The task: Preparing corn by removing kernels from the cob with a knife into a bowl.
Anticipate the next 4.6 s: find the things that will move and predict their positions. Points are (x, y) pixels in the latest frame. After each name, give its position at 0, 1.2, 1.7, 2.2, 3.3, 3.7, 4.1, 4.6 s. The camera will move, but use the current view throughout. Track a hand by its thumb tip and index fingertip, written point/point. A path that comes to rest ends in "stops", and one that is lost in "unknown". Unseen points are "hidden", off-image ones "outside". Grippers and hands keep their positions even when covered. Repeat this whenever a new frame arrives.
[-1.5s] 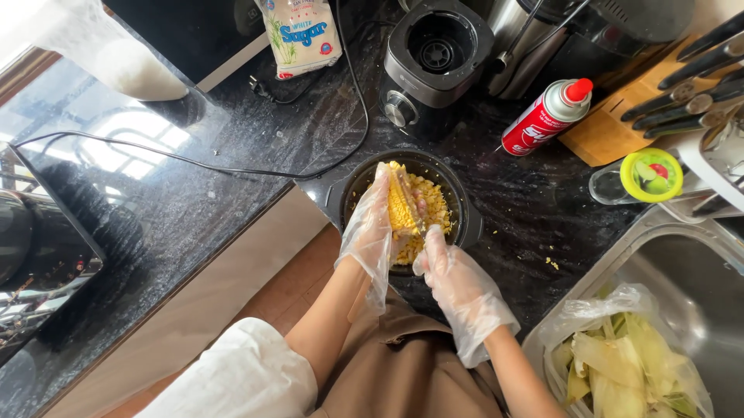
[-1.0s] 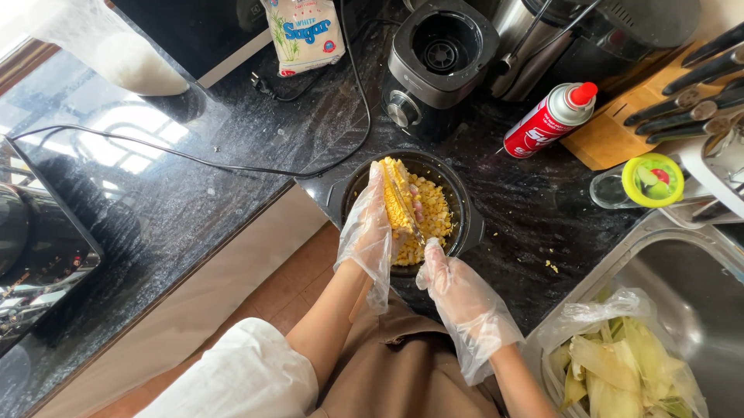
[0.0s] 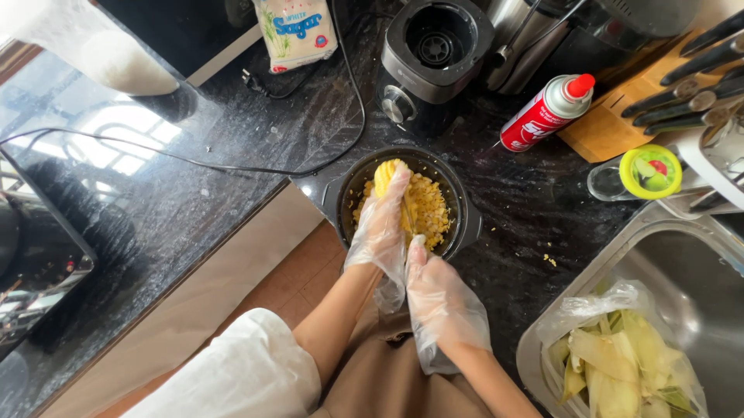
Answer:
yellow corn cob: (393, 192) (393, 227) (388, 221) (390, 226) hidden hidden hidden (387, 209)
small knife with wooden handle: (412, 226) (408, 222) (406, 211) (419, 193) (428, 232) (421, 230) (473, 226) (453, 228)
left hand: (403, 169)/(407, 175) (387, 200)/(391, 177) (388, 198)/(388, 173) (396, 202)/(400, 189) (390, 235)/(410, 198) (385, 243)/(417, 204) (381, 202)/(381, 194) (406, 210)/(406, 188)
right hand: (414, 244)/(411, 266) (418, 237)/(423, 247) (415, 227)/(427, 241) (431, 205)/(433, 229) (435, 248)/(455, 238) (435, 249)/(445, 238) (477, 253)/(489, 253) (453, 260)/(444, 263)

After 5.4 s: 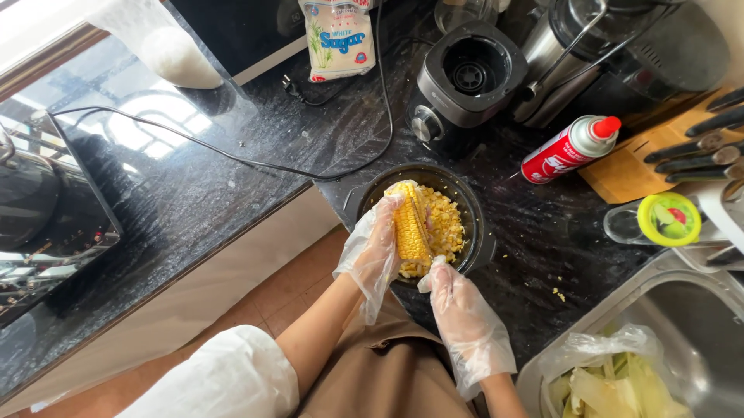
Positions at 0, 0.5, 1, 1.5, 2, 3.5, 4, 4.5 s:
yellow corn cob: (410, 225) (401, 215) (412, 228) (412, 218) (412, 217) (412, 212) (407, 211) (403, 210)
small knife with wooden handle: (430, 246) (420, 237) (435, 230) (427, 248) (421, 241) (435, 229) (423, 236) (422, 225)
left hand: (397, 195)/(412, 192) (420, 194)/(414, 185) (403, 180)/(403, 190) (396, 184)/(413, 195) (394, 179)/(418, 194) (427, 194)/(433, 192) (402, 188)/(412, 191) (400, 195)/(418, 197)
right hand: (439, 267)/(426, 283) (425, 249)/(421, 283) (448, 238)/(431, 271) (434, 268)/(421, 297) (425, 254)/(414, 286) (442, 245)/(446, 267) (435, 255)/(436, 269) (430, 238)/(440, 248)

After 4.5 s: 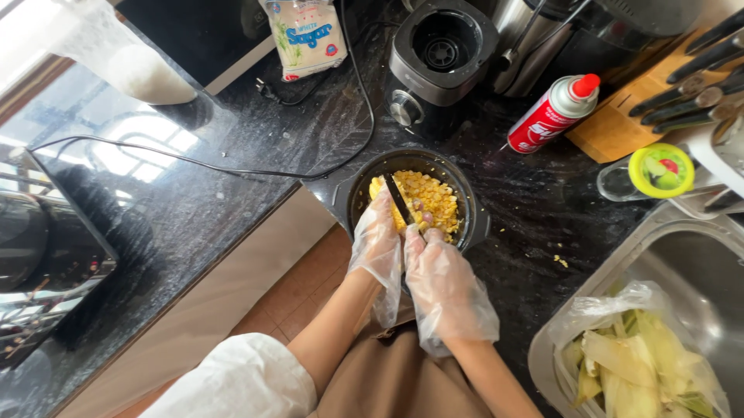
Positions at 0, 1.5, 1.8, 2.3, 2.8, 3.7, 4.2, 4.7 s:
yellow corn cob: (388, 204) (397, 199) (396, 199) (394, 192) (397, 203) (410, 206) (412, 212) (396, 205)
small knife with wooden handle: (407, 217) (416, 228) (413, 208) (411, 214) (415, 212) (427, 218) (429, 229) (418, 236)
left hand: (383, 190)/(402, 189) (377, 180)/(399, 177) (388, 188)/(398, 176) (399, 169)/(400, 162) (406, 166)/(400, 166) (395, 182)/(399, 172) (388, 171)/(420, 180) (368, 168)/(400, 172)
right hand: (416, 230)/(429, 237) (420, 244)/(415, 258) (418, 221)/(413, 234) (417, 226)/(415, 245) (424, 216)/(422, 253) (430, 236)/(430, 255) (434, 242)/(426, 260) (430, 254)/(425, 270)

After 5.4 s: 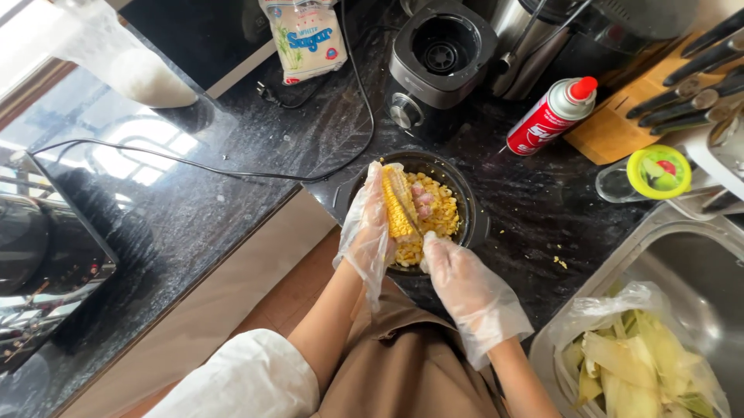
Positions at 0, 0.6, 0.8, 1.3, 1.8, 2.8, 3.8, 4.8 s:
yellow corn cob: (399, 202) (407, 216) (406, 222) (402, 215) (401, 206) (410, 207) (404, 212) (400, 207)
small knife with wooden handle: (417, 230) (421, 223) (416, 218) (424, 237) (417, 237) (418, 224) (421, 211) (416, 232)
left hand: (372, 165)/(402, 171) (388, 174)/(411, 179) (401, 177)/(415, 182) (378, 182)/(403, 191) (374, 170)/(403, 180) (410, 179)/(415, 174) (410, 179)/(411, 177) (380, 180)/(401, 177)
right hand: (431, 238)/(427, 260) (432, 234)/(422, 263) (425, 230)/(425, 250) (432, 252)/(421, 285) (429, 257)/(422, 281) (420, 236)/(415, 270) (429, 221)/(430, 246) (426, 249)/(423, 284)

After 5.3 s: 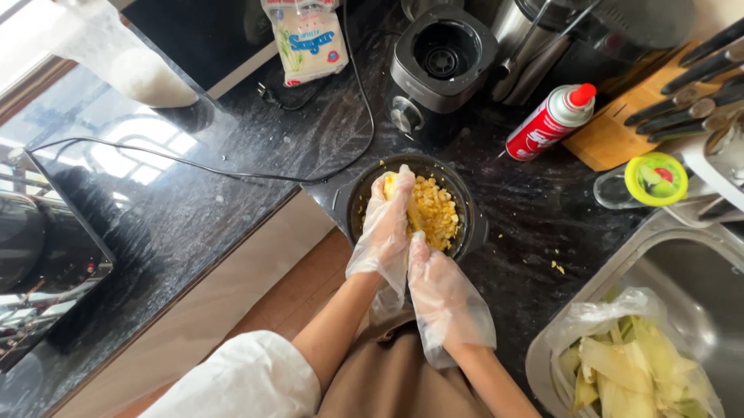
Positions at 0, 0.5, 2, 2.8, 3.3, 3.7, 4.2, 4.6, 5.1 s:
yellow corn cob: (401, 203) (402, 206) (404, 228) (405, 217) (399, 222) (399, 225) (384, 223) (393, 221) (385, 216)
small knife with wooden handle: (413, 228) (423, 230) (413, 216) (432, 237) (407, 249) (404, 246) (402, 235) (409, 221) (404, 250)
left hand: (405, 170)/(405, 172) (374, 176)/(398, 178) (392, 178)/(405, 186) (393, 191)/(410, 185) (385, 205)/(396, 201) (388, 208)/(400, 210) (364, 214)/(375, 203) (381, 205)/(392, 204) (370, 215)/(381, 202)
right hand: (417, 241)/(417, 263) (433, 233)/(422, 285) (422, 225)/(428, 257) (437, 265)/(429, 262) (417, 261)/(433, 271) (418, 259)/(433, 266) (424, 264)/(424, 253) (419, 226)/(420, 229) (419, 265)/(428, 264)

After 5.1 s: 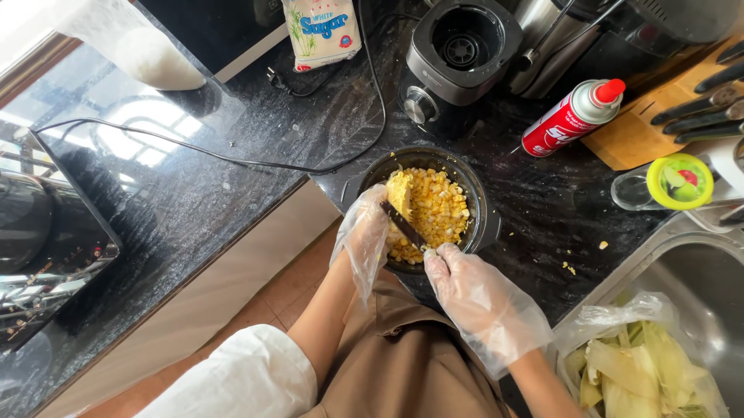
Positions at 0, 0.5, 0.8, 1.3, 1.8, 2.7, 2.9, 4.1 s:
yellow corn cob: (398, 202) (399, 226) (399, 210) (407, 214) (414, 216) (408, 195) (400, 195) (402, 192)
small knife with wooden handle: (416, 238) (396, 198) (416, 220) (425, 196) (430, 193) hidden hidden (463, 219)
left hand: (383, 201)/(393, 188) (390, 197)/(408, 202) (386, 194)/(402, 201) (396, 200)/(413, 213) (410, 213)/(422, 212) (396, 174)/(411, 176) (393, 170)/(406, 174) (378, 179)/(403, 179)
right hand: (432, 254)/(440, 253) (408, 210)/(418, 231) (431, 235)/(442, 250) (441, 202)/(444, 217) (443, 196)/(447, 212) (404, 220)/(408, 220) (417, 212)/(414, 214) (409, 213)/(412, 209)

